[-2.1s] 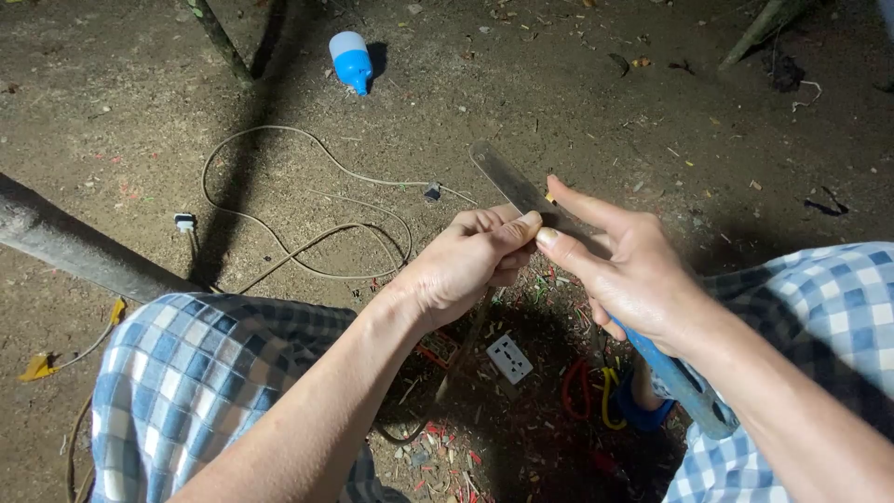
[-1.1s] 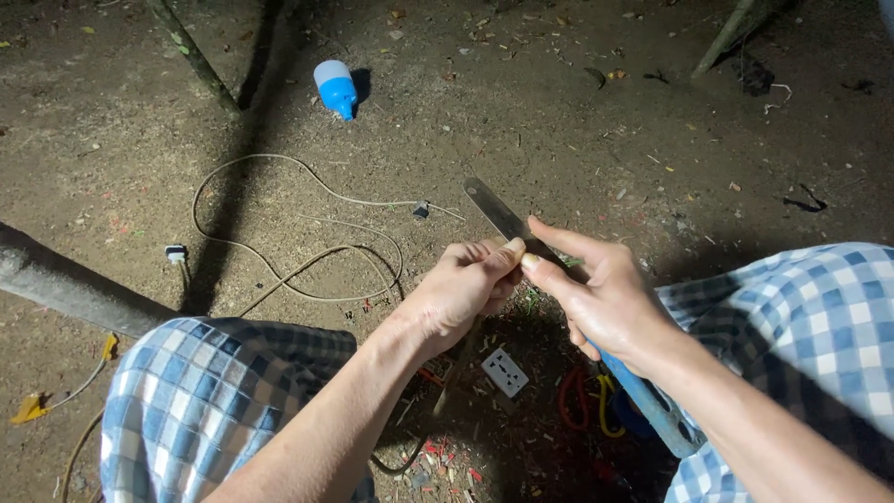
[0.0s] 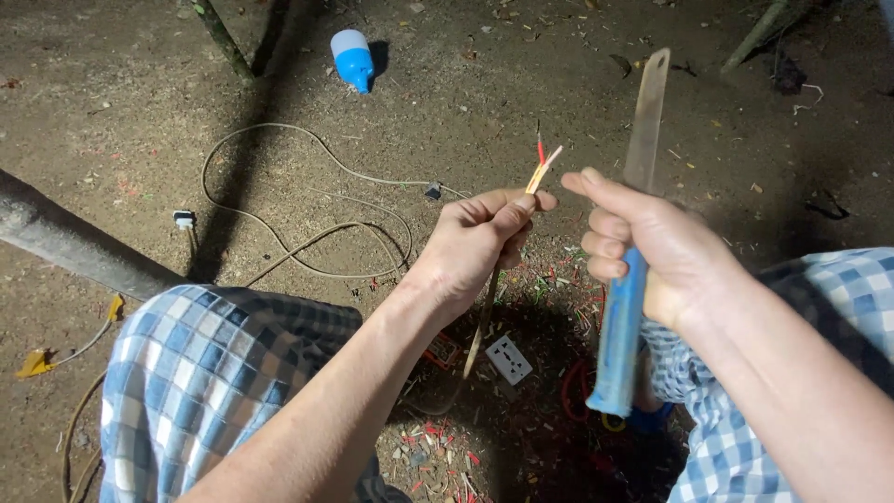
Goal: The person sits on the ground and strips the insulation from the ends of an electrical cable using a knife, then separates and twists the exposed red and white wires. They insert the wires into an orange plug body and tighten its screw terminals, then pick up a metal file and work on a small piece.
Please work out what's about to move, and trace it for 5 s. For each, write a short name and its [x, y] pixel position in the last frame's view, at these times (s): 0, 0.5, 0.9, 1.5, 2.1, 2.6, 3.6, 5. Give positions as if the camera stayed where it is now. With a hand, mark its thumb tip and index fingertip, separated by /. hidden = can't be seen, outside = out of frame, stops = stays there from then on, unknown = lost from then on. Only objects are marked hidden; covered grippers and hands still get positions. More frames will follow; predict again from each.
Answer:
knife with blue handle: [633, 251] [617, 220] [595, 213] [588, 211] [603, 209] [629, 194] [608, 269] [600, 297]
tan electrical cable with red and white wires: [492, 286] [513, 282] [504, 278] [499, 276] [514, 268] [526, 219] [430, 308] [433, 307]
left hand: [527, 204]/[549, 206] [539, 212]/[554, 214] [518, 194]/[531, 194] [494, 181]/[515, 175] [493, 164]/[514, 168] [531, 219]/[538, 211] [509, 193]/[542, 204] [508, 204]/[497, 239]
right hand: [593, 174]/[567, 179] [569, 190]/[574, 190] [546, 207]/[547, 208] [537, 209]/[536, 210] [552, 196]/[549, 189] [574, 178]/[580, 179] [587, 188]/[540, 174] [533, 239]/[535, 151]

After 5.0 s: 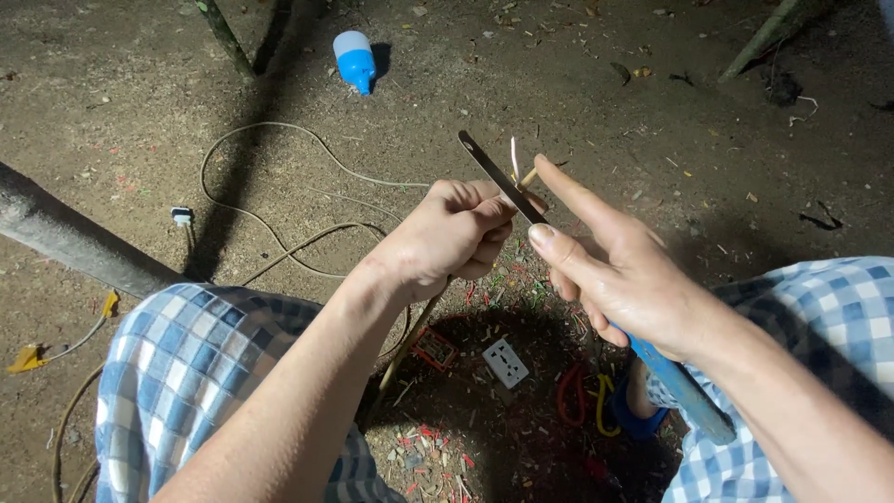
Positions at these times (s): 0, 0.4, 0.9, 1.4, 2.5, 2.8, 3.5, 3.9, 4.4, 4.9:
knife with blue handle: [601, 293] [601, 291] [595, 284] [590, 281] [575, 298] [564, 298] [565, 284] [800, 159] [628, 278] [613, 257]
tan electrical cable with red and white wires: [433, 300] [439, 301] [448, 308] [457, 314] [417, 385] [413, 390] [502, 220] [470, 211] [432, 319] [440, 336]
left hand: [511, 199]/[499, 234] [505, 205]/[509, 232] [506, 207]/[512, 237] [514, 211]/[517, 239] [500, 229]/[520, 246] [503, 231]/[516, 255] [509, 209]/[507, 259] [483, 201]/[496, 255] [470, 179]/[516, 194] [519, 204]/[550, 239]
right hand: [536, 233]/[539, 147] [538, 224]/[537, 148] [530, 226]/[529, 162] [529, 228]/[527, 170] [521, 223]/[523, 209] [523, 231]/[527, 215] [528, 222]/[540, 195] [848, 24]/outside [604, 174]/[574, 179] [566, 175]/[559, 190]

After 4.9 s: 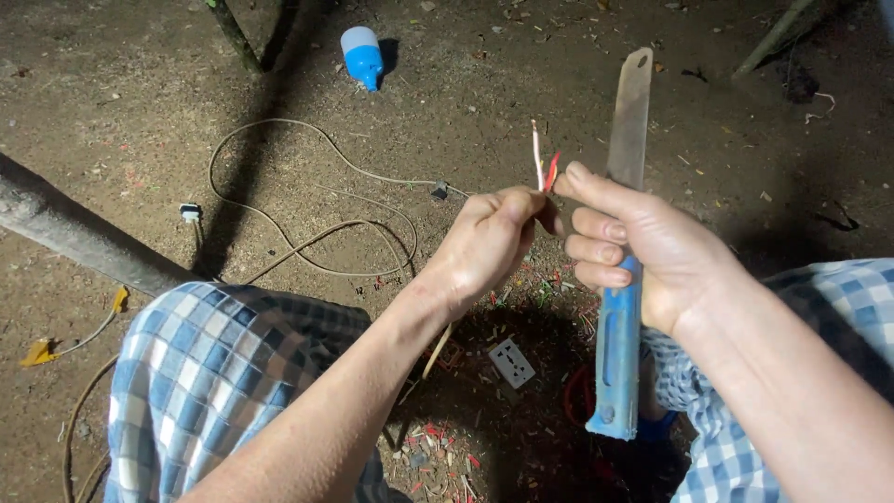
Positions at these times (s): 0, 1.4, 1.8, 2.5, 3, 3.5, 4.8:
knife with blue handle: [624, 254] [603, 283] [581, 315] [619, 291] [610, 280] [613, 277] [645, 280]
tan electrical cable with red and white wires: [447, 333] [534, 267] [523, 278] [533, 277] [535, 271] [516, 280] [529, 186]
left hand: [528, 199]/[559, 236] [546, 164]/[535, 199] [550, 208]/[541, 215] [551, 177]/[557, 167] [550, 163]/[545, 173] [569, 216]/[560, 211] [523, 190]/[527, 203]
right hand: [577, 170]/[570, 186] [571, 196]/[609, 236] [556, 229]/[600, 260] [571, 211]/[593, 219] [587, 200]/[584, 216] [595, 201]/[588, 206] [595, 173]/[579, 196]

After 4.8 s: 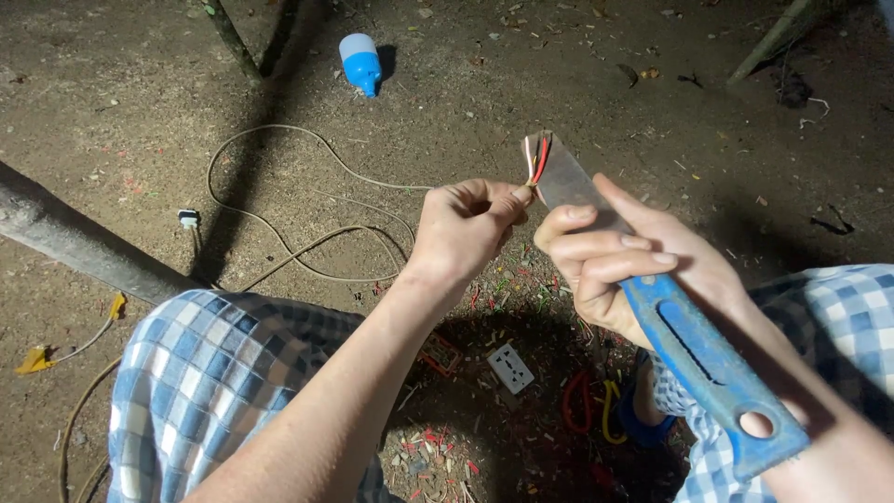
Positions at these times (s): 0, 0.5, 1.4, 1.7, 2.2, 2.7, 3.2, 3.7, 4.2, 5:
knife with blue handle: [643, 286] [637, 291] [644, 282] [629, 219] [622, 211] [613, 249] [606, 249] [605, 246] [601, 245] [613, 258]
tan electrical cable with red and white wires: [528, 193] [524, 196] [452, 319] [483, 301] [544, 195] [550, 205] [538, 208] [544, 211] [549, 218] [472, 305]
left hand: [522, 196]/[525, 209] [516, 199]/[532, 217] [519, 179]/[553, 199] [546, 197]/[564, 216] [547, 201]/[548, 208] [554, 216]/[559, 221] [535, 217]/[541, 215] [538, 223]/[545, 214] [542, 233]/[552, 223] [530, 216]/[533, 231]
right hand: [593, 180]/[578, 203] [573, 177]/[515, 178] [630, 159]/[584, 209] [573, 183]/[597, 134] [573, 182]/[586, 144] [588, 184]/[577, 175] [562, 198]/[584, 187] [559, 194]/[583, 184] [565, 214]/[578, 192] [576, 191]/[577, 208]

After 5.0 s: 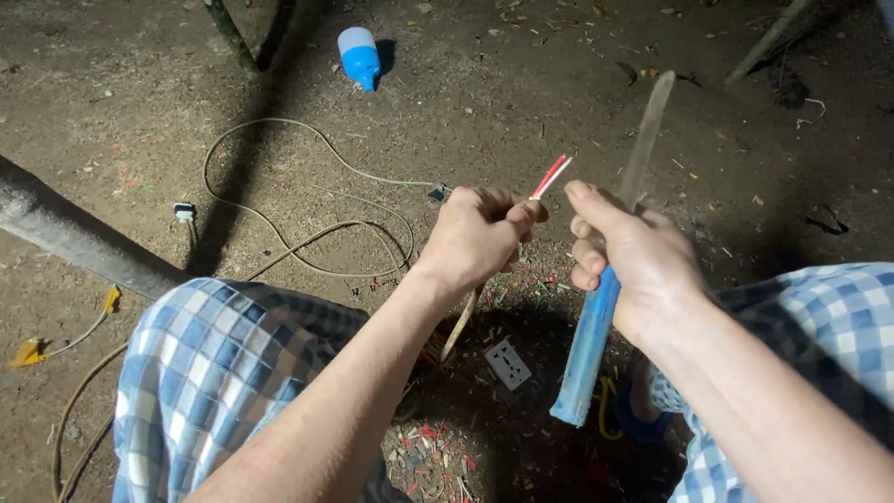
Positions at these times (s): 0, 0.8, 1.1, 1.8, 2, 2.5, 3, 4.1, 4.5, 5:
knife with blue handle: [615, 254] [616, 256] [621, 246] [614, 252] [615, 247] [607, 254] [620, 238] [603, 268] [622, 254] [623, 264]
tan electrical cable with red and white wires: [472, 300] [481, 319] [478, 317] [474, 316] [470, 325] [471, 318] [482, 317] [479, 333] stops
left hand: [531, 211]/[534, 226] [557, 209]/[558, 245] [553, 208]/[555, 242] [549, 205]/[558, 230] [545, 199]/[557, 225] [534, 199]/[542, 218] [549, 207]/[555, 220] [545, 225]/[553, 229] [549, 225]/[550, 231] [556, 224]/[555, 231]
right hand: [578, 186]/[579, 204] [576, 185]/[599, 207] [575, 175]/[603, 207] [581, 172]/[588, 205] [581, 169]/[574, 192] [570, 189]/[575, 209] [571, 187]/[580, 192] [568, 197]/[588, 227] [584, 180]/[606, 211] [606, 187]/[600, 201]

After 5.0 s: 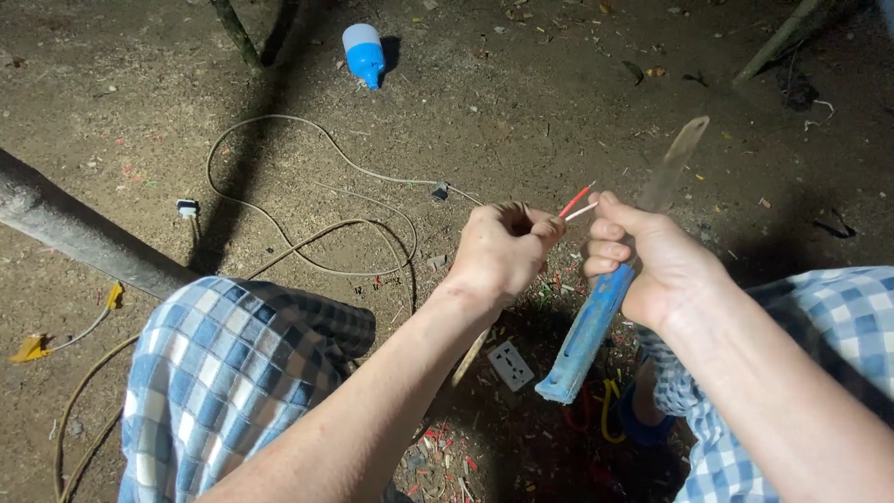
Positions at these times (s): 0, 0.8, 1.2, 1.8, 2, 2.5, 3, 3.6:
knife with blue handle: [624, 265] [638, 258] [612, 259] [616, 245] [621, 239] [652, 241] [642, 261] [844, 203]
tan electrical cable with red and white wires: [482, 338] [487, 329] [488, 326] [539, 230] [547, 224] [577, 239] [556, 274] [663, 290]
left hand: [557, 226]/[556, 232] [555, 225]/[560, 230] [552, 221]/[550, 222] [554, 198]/[555, 200] [555, 206]/[567, 208] [567, 244]/[580, 251] [583, 240]/[579, 244] [629, 294]/[627, 322]
right hand: [608, 189]/[601, 203] [633, 170]/[611, 188] [567, 198]/[585, 219] [572, 184]/[583, 207] [569, 188]/[574, 206] [631, 176]/[628, 186] [605, 210]/[616, 232] [882, 118]/[872, 98]

